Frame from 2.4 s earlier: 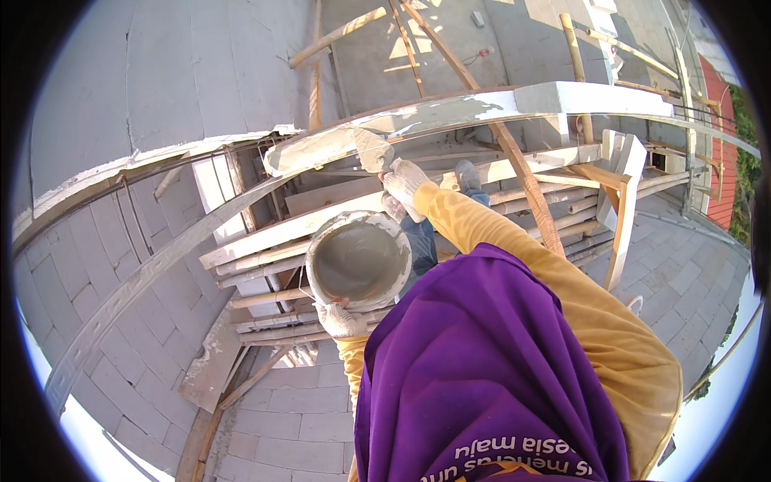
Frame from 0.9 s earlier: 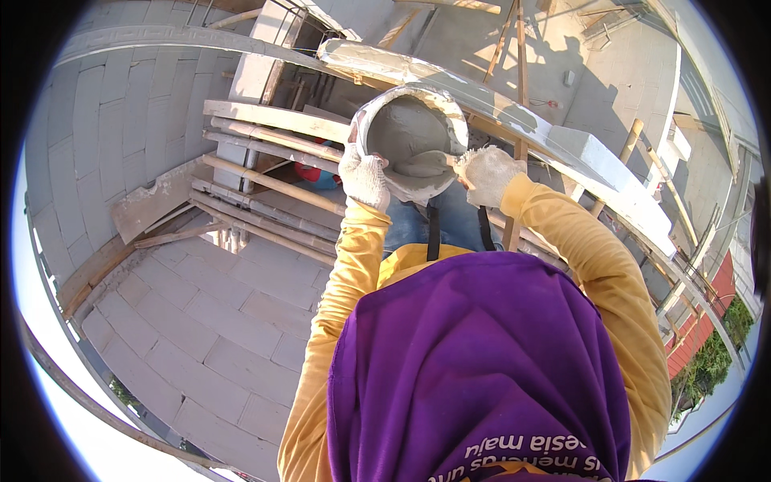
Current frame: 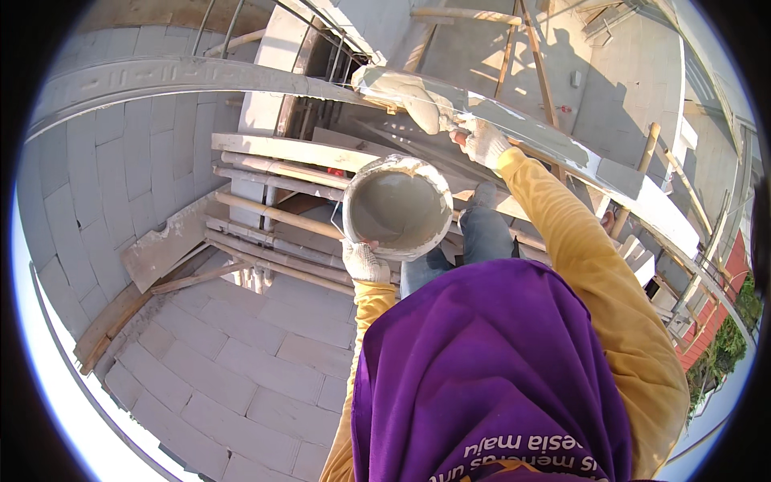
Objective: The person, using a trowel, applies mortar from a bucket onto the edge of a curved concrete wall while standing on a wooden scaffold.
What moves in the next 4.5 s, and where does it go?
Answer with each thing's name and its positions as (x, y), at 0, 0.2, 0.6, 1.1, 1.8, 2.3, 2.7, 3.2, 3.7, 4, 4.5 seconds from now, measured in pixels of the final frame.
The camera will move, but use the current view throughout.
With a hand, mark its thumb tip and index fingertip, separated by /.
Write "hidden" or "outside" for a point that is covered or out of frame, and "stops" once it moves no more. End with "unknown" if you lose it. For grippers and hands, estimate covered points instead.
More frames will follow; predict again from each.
mortar bucket: (398, 208) (378, 227) (363, 245) (385, 219) (362, 182) (359, 183) stops
wooden-handled trowel: (436, 118) (409, 94) (456, 108) (469, 135) (375, 174) (362, 162) stops
left hand: (369, 244)/(366, 234) (353, 264)/(348, 253) (341, 283)/(334, 269) (366, 255)/(362, 249) (366, 219)/(361, 219) (372, 205)/(371, 203) (359, 229)/(365, 227) (364, 240)/(370, 238) (337, 227)/(342, 223) (363, 271)/(366, 266) (588, 201)/(593, 200)
right hand: (454, 137)/(458, 132) (434, 120)/(436, 109) (475, 134)/(476, 124) (480, 165)/(492, 160) (489, 198)/(494, 186) (525, 214)/(530, 211) (543, 250)/(546, 249) (598, 284)/(603, 281) (652, 275)/(655, 270) (676, 240)/(677, 224) (667, 221)/(670, 193)

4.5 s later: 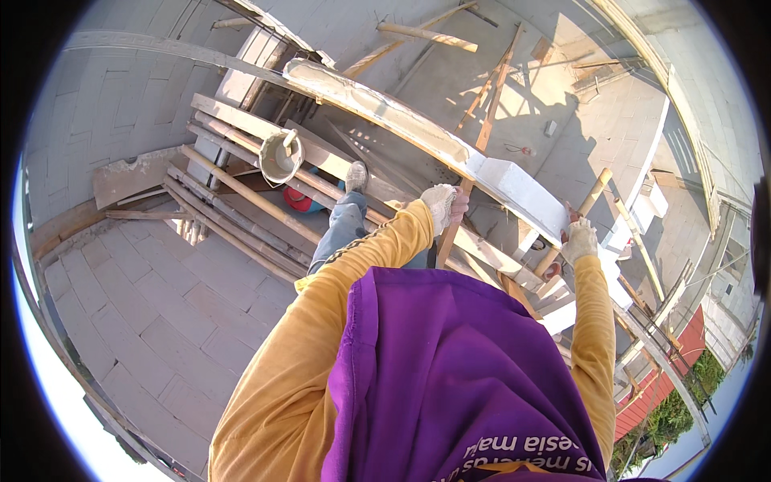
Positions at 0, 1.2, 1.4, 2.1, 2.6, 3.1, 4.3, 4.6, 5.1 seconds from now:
white lightweight concrete block: (542, 207) (535, 190) (510, 157) (389, 75) (357, 76) (348, 79) (352, 82) stops
left hand: (452, 187)/(461, 190) (258, 264)/(264, 262) (271, 278)/(275, 275) (297, 278)/(302, 275) (294, 286)/(302, 279) (294, 289)/(300, 285) (297, 278)/(305, 272) stops
right hand: (567, 237)/(573, 207) (565, 234)/(577, 192) (551, 206)/(558, 155) (404, 90)/(390, 38) (361, 84)/(353, 37) (351, 87)/(347, 40) stops

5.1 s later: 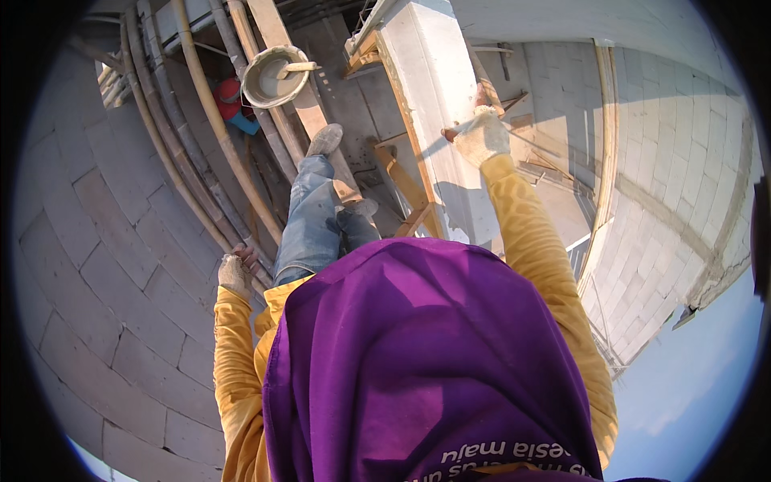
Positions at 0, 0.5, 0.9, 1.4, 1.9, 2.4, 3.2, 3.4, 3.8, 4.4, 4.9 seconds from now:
white lightweight concrete block: (437, 106) (437, 104) (436, 103) (443, 106) (452, 129) stops
left hand: (236, 250)/(242, 244) (234, 248)/(242, 245) (236, 246)/(242, 244) (234, 237)/(243, 235) (245, 216)/(253, 213) (423, 157)/(422, 161) (469, 159)/(445, 160) (463, 155)/(442, 157) (462, 155)/(442, 160) (462, 158)/(452, 171) (466, 163)/(450, 169)
right hand: (453, 133)/(487, 88) (451, 134)/(486, 88) (451, 134)/(487, 88) (452, 126)/(485, 86) (482, 185)/(493, 157) (480, 217)/(494, 194) (479, 220)/(497, 191) (478, 218)/(494, 188) (479, 220)/(493, 189) (533, 215)/(518, 217) (508, 201)/(502, 214)

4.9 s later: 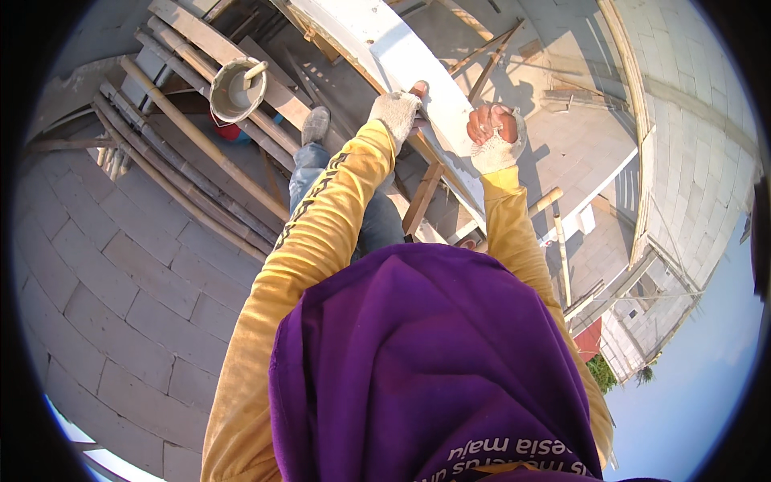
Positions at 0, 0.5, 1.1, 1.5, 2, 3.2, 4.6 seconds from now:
right hand: (494, 109)/(494, 128) (489, 112)/(491, 130) (488, 125)/(488, 142) (476, 120)/(486, 118) (474, 141)/(485, 109) (478, 156)/(488, 121) (484, 154)/(494, 119)

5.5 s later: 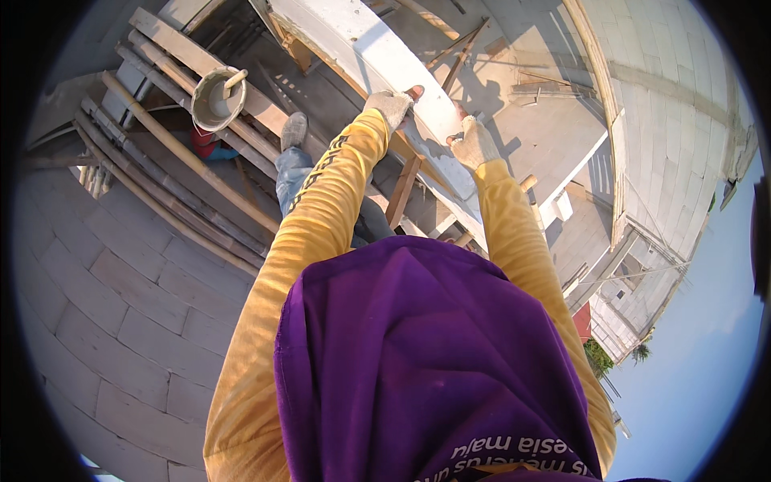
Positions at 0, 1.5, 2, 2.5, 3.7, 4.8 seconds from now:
white lightweight concrete block: (383, 63) (378, 61) (380, 61) (378, 63) (361, 54) (370, 62)
left hand: (421, 92)/(408, 103) (419, 93)/(407, 107) (420, 92)/(408, 105) (417, 95)/(402, 107) (416, 103)/(400, 112) (403, 71)/(410, 38)

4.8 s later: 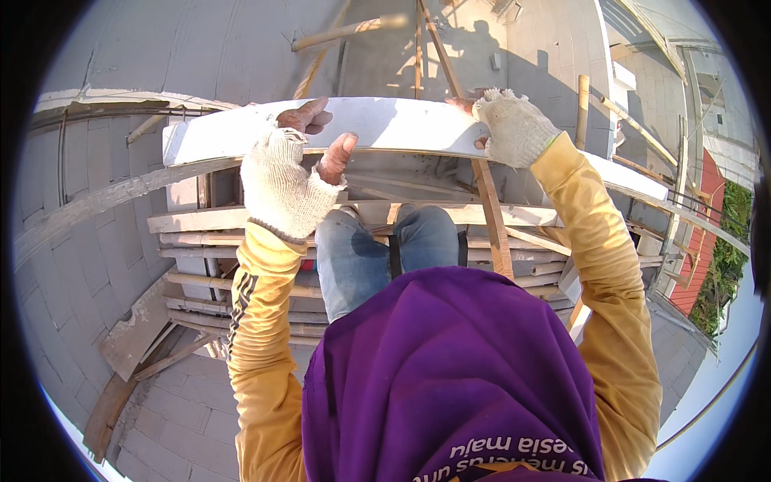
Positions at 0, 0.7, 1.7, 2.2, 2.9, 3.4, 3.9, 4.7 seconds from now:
white lightweight concrete block: (343, 127) (391, 124) (394, 127) (387, 117) (368, 105) (318, 115) stops
left hand: (351, 139)/(320, 102) (325, 147)/(333, 100) (329, 145)/(328, 107) (333, 147)/(325, 105) (339, 139)/(335, 99) (162, 213)/(159, 201) (266, 193)/(268, 191) (317, 218)/(317, 221)
right hand: (488, 143)/(465, 104) (490, 147)/(477, 99) (479, 158)/(481, 122) (467, 169)/(487, 132) (457, 156)/(472, 122) (472, 147)/(484, 123) (486, 135)/(495, 108) (491, 128)/(506, 100)

